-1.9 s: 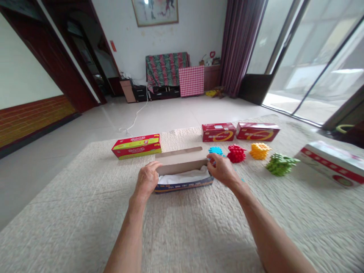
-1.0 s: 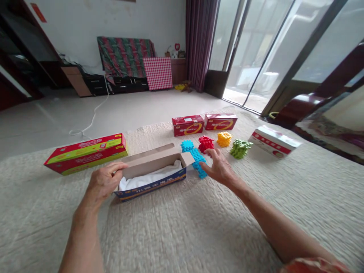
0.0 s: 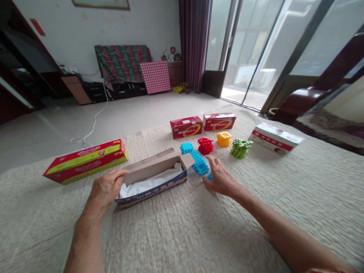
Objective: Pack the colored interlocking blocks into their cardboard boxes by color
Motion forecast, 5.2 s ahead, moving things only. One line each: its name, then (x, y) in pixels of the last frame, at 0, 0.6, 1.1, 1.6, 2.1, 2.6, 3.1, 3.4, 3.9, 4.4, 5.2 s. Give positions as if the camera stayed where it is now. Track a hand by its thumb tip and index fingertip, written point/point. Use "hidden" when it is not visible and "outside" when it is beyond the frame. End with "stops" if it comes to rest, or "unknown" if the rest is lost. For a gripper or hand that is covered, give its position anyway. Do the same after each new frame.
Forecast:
open blue cardboard box: (152, 182) (152, 182) (152, 182) (148, 182) (148, 182) (149, 181) (150, 180) (150, 179) (141, 183) (147, 181) (154, 177)
blue square frame block: hidden hidden hidden hidden hidden (203, 165) (191, 200) (190, 202) (142, 181) (135, 189) (135, 188)
blue triangle block: (209, 177) (209, 176) (210, 185) stops
left hand: (121, 177)/(128, 173) (121, 176)/(128, 173) (122, 176)/(128, 173) (117, 176)/(124, 173) (118, 176)/(124, 172) (118, 176)/(124, 172) (117, 176)/(125, 172) (115, 177)/(123, 173) (114, 176)/(120, 172) stops
right hand: (205, 175)/(204, 156) (205, 166)/(206, 157) (195, 179)/(189, 163) (187, 182)/(182, 166) (199, 168)/(203, 153) (200, 170)/(202, 158) (192, 210)/(184, 191) (197, 208)/(183, 198) (147, 189)/(138, 176) (139, 190)/(135, 189) (169, 150)/(164, 152)

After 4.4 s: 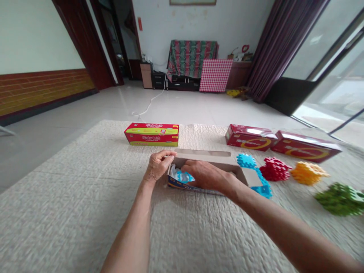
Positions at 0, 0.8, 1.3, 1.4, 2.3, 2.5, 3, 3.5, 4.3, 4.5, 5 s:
blue square frame block: hidden hidden (264, 187) (263, 188) (282, 199) (286, 195) (207, 173) (201, 179) stops
blue square frame block: hidden hidden hidden hidden (258, 188) (258, 188) (258, 188) (258, 188) (258, 188) (259, 186) (274, 193)
right hand: (188, 181)/(185, 177) (248, 158)/(239, 156) (261, 191)/(261, 178) (258, 192)/(262, 177) (285, 206)/(268, 189) (285, 199)/(276, 183) (210, 181)/(206, 165) (209, 179)/(206, 168) (258, 185)/(266, 177) (253, 188)/(260, 177) (275, 199)/(273, 183)

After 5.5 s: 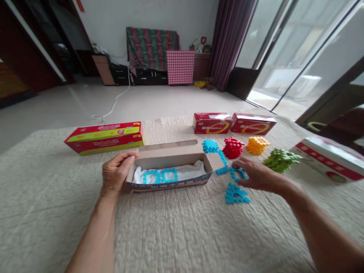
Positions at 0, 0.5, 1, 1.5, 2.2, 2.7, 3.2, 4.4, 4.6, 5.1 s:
blue square frame block: (238, 174) (203, 158) (189, 171) stops
solid blue square block: hidden hidden hidden (220, 167) (223, 164) (239, 171) hidden (150, 171) (152, 177) (152, 177)
right hand: (238, 179)/(230, 170) (205, 169)/(201, 152) (195, 172)/(189, 156) (224, 151)/(224, 150) (220, 168)/(222, 156) (239, 178)/(232, 165) unknown

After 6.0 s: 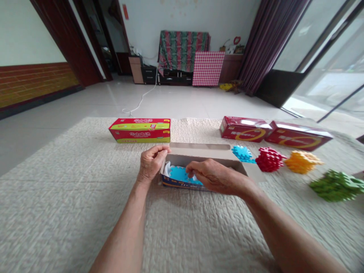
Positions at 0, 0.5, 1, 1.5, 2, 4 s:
blue lattice square block: hidden hidden hidden hidden (256, 167) (259, 190)
left hand: (167, 150)/(169, 149) (167, 150)/(169, 149) (167, 151)/(169, 149) (166, 151)/(167, 149) (171, 157)/(171, 151) unknown
right hand: (197, 173)/(188, 177) (197, 173)/(189, 178) (258, 140)/(249, 139) (250, 173)/(256, 164) (252, 178)/(255, 166) (265, 197)/(259, 188)

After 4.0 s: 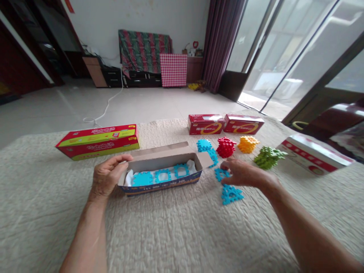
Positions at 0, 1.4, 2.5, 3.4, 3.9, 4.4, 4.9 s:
blue lattice square block: (222, 174) (159, 169) (162, 175) stops
blue lattice square block: hidden hidden (213, 156) (220, 158) (224, 174) (227, 156) (182, 165)
right hand: (225, 180)/(221, 173) (166, 177)/(162, 163) (208, 162)/(214, 152) (215, 165)/(218, 157) (231, 180)/(215, 168) (227, 165)/(222, 150) (190, 172)/(180, 158)

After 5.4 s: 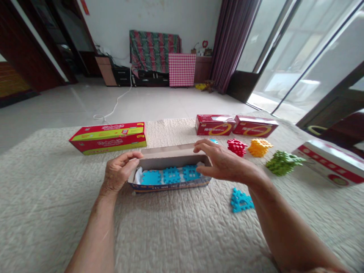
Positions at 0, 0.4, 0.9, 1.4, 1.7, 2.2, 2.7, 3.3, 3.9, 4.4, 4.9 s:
open blue cardboard box: (171, 172) (168, 173) (158, 174) (159, 174) (159, 174) (159, 174) (163, 173) (159, 175) (164, 173) stops
blue lattice square block: hidden hidden (214, 151) (219, 160) (221, 175) (220, 175) (226, 168) (152, 165) (144, 177) stops
left hand: (139, 160)/(141, 156) (137, 161)/(137, 156) (128, 161)/(128, 156) (130, 161)/(130, 155) (129, 161)/(129, 155) (130, 161)/(130, 155) (130, 160)/(132, 156) (128, 156)/(132, 153) stops
right hand: (201, 167)/(195, 155) (223, 149)/(218, 144) (212, 157)/(217, 148) (218, 159)/(222, 156) (221, 174)/(224, 168) (229, 178)/(218, 166) (229, 176)/(220, 164) (151, 174)/(143, 161) (162, 156)/(158, 147) (208, 137)/(209, 137) (204, 143)/(208, 144)

